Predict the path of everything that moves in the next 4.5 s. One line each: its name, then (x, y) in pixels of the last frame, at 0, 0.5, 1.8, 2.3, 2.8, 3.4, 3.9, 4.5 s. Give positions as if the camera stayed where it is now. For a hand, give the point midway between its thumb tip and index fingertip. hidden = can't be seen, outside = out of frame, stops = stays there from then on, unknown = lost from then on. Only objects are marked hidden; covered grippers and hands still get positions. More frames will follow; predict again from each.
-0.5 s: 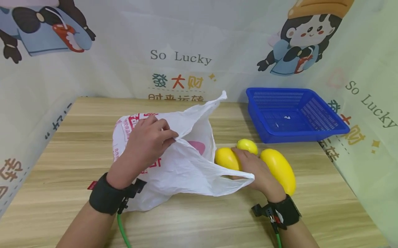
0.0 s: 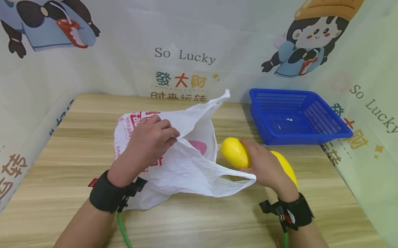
yellow mango: (237, 154) (223, 145) hidden hidden hidden hidden hidden hidden
right hand: (232, 152) (219, 144) (178, 145) (175, 147) (174, 148) (197, 146) (230, 141) (232, 143)

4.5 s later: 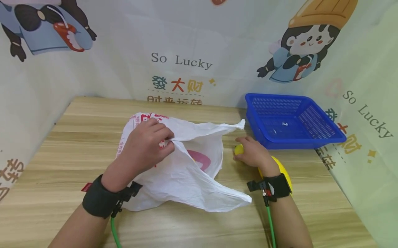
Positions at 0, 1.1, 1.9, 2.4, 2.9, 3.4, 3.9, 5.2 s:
small yellow lemon: (240, 149) (240, 150) (233, 153) (213, 156) (197, 152) (193, 153) (191, 155) (207, 165)
left hand: (168, 138) (168, 138) (167, 138) (167, 138) (168, 139) (166, 136) (159, 139) (159, 141)
right hand: (228, 146) (231, 149) (223, 151) (204, 155) (189, 151) (182, 154) (178, 157) (196, 157)

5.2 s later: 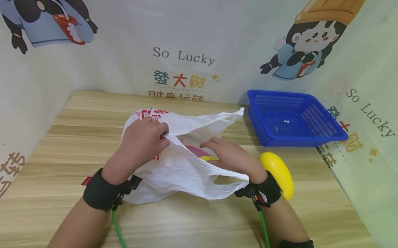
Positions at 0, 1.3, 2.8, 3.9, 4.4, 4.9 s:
yellow mango: (278, 174) (274, 172) (271, 169) (235, 157) (215, 151) (201, 146)
right hand: (198, 153) (260, 162) (265, 164) (232, 157) (214, 151) (200, 147)

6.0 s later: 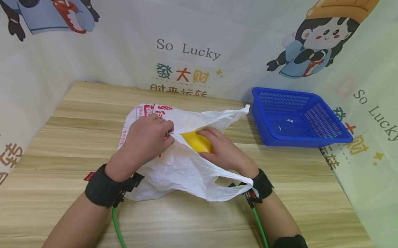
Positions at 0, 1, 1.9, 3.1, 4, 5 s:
white plastic bag with red print: (173, 154) (173, 154) (174, 154) (174, 150) (183, 147) (184, 148)
small yellow lemon: (211, 162) (211, 162) (211, 162) (213, 162) (208, 175) (204, 181)
right hand: (193, 142) (217, 139) (239, 116) (243, 117) (250, 128) (241, 139)

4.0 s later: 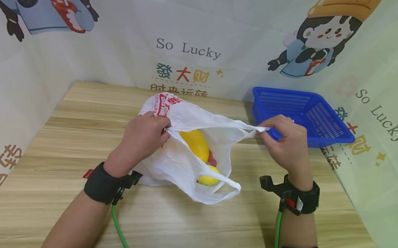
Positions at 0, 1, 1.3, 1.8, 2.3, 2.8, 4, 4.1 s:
white plastic bag with red print: (183, 147) (183, 149) (183, 150) (184, 145) (182, 144) (182, 143) (193, 138) (194, 140)
small yellow lemon: (208, 176) (204, 182) (202, 183) (198, 185) hidden hidden (189, 162) (188, 163)
left hand: (165, 130) (166, 128) (171, 131) (192, 161) (202, 192) (194, 175) (164, 117) (164, 115)
right hand: (250, 128) (242, 140) (246, 129) (257, 118) (258, 117) (259, 117) (255, 138) (249, 141)

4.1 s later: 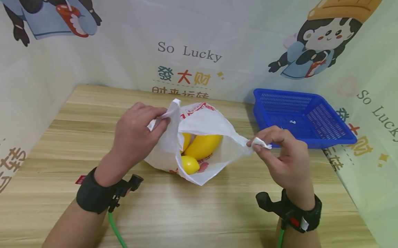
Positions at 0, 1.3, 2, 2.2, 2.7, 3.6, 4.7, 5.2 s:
white plastic bag with red print: (195, 141) (188, 143) stops
yellow mango: (203, 146) (205, 157) stops
left hand: (166, 117) (184, 133) (192, 145) (194, 147) (192, 138) (190, 143) (192, 146) (186, 142)
right hand: (250, 142) (216, 142) (220, 134) (216, 136) (206, 141) (203, 147) (208, 143) (209, 144)

